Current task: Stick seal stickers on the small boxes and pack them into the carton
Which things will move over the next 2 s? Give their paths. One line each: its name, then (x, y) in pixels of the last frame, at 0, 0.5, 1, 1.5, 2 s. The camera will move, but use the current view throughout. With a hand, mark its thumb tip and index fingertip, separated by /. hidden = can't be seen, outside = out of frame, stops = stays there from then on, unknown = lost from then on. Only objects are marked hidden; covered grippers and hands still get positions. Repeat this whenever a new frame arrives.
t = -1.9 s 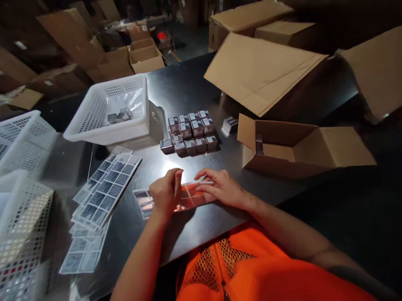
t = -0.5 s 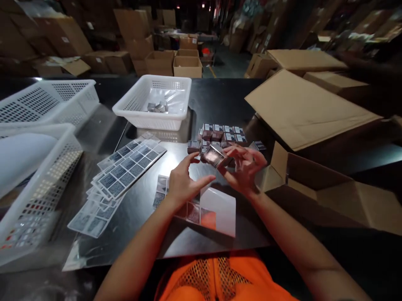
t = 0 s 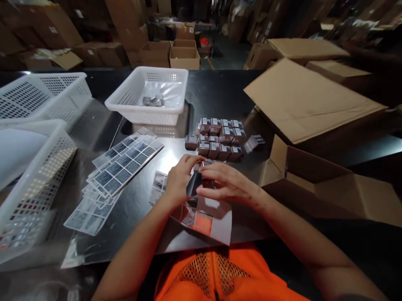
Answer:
small dark product box: (196, 181) (211, 172) (210, 171) (211, 171) (210, 176)
left hand: (201, 176)/(203, 159) (205, 175)/(204, 161) (203, 175)/(203, 161) (210, 178)/(206, 162) (213, 180)/(205, 164)
right hand: (209, 186)/(201, 192) (217, 168)/(218, 147) (215, 167)/(225, 145) (214, 168)/(230, 146) (383, 249)/(363, 243)

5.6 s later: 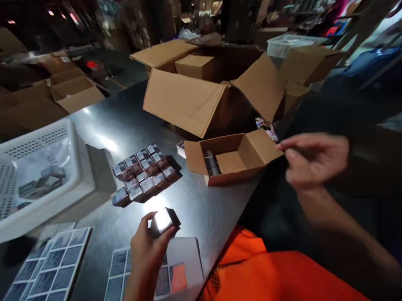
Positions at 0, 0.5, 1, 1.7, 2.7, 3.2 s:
sticker sheet with white backing: (161, 269) (161, 269) (161, 269) (156, 261) (169, 270) (169, 270)
small dark product box: hidden (163, 219) (153, 218) (137, 228) (201, 172) (153, 225)

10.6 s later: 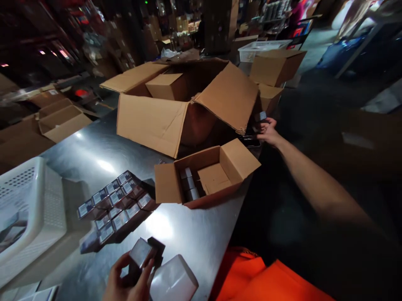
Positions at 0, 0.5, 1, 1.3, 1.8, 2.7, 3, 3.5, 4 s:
small dark product box: hidden hidden (142, 254) (142, 255) (142, 255) (140, 257) (124, 264) (126, 260) (119, 272)
clear printed seal sticker: hidden hidden hidden (257, 118) (255, 119) (284, 117) (104, 254) (114, 266) (117, 274)

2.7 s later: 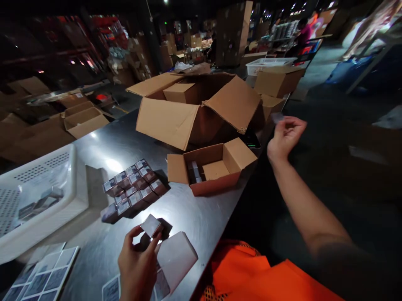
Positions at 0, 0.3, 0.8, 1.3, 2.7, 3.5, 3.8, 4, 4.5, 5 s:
sticker sheet with white backing: (160, 272) (160, 272) (160, 272) (160, 272) (160, 272) (160, 272) (160, 272) (160, 272) (160, 272) (142, 270)
small dark product box: (151, 227) (138, 229) (140, 226) (136, 231) (140, 231) (164, 193) (205, 161) (202, 173) hidden hidden
clear printed seal sticker: (277, 119) (139, 195) (134, 222) (135, 230) (141, 230) hidden hidden hidden hidden hidden
left hand: (158, 228)/(143, 228) (142, 234)/(126, 228) (138, 237)/(126, 227) (137, 240)/(129, 228) (139, 239)/(128, 226) (137, 243)/(141, 232) (142, 245)/(147, 236) (140, 245)/(145, 236) (134, 247)/(139, 235) (104, 244)/(108, 233)
right hand: (279, 117)/(283, 122) (139, 196)/(148, 191) (130, 220)/(140, 198) (130, 227)/(143, 199) (132, 231)/(135, 208) (171, 198)/(157, 183) (206, 168)/(200, 159) (198, 180)/(195, 172) unknown

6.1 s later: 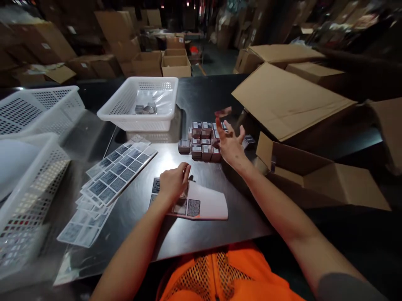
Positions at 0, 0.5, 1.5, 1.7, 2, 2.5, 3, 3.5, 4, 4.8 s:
sticker sheet with white backing: (190, 201) (208, 199) (208, 199) (208, 199) (208, 199) (208, 199) (208, 199) (208, 199) (192, 189) (211, 205)
small dark product box: (219, 135) (208, 160) (201, 176) (204, 177) (205, 178) (209, 183) (209, 183) (209, 183) (182, 162) (186, 161)
clear printed seal sticker: (223, 112) (224, 125) (225, 159) (221, 159) (236, 142) (212, 179) (211, 179) (211, 180) (184, 159) hidden
clear printed seal sticker: (193, 207) hidden hidden hidden hidden hidden hidden hidden hidden (216, 190)
left hand: (186, 168)/(185, 167) (197, 171)/(189, 153) (202, 181)/(198, 164) (205, 184)/(202, 166) (206, 185)/(202, 168) (208, 190)/(205, 171) (209, 190)/(205, 172) (209, 190)/(205, 172) (187, 167)/(176, 156) (191, 166)/(181, 161)
right hand: (221, 142)/(216, 120) (205, 170)/(229, 138) (231, 155)/(236, 153) (219, 166)/(226, 151) (225, 160)/(247, 142) (215, 172)/(223, 158) (214, 173)/(223, 159) (211, 173)/(223, 159) (199, 201)/(198, 187) (225, 188)/(231, 182)

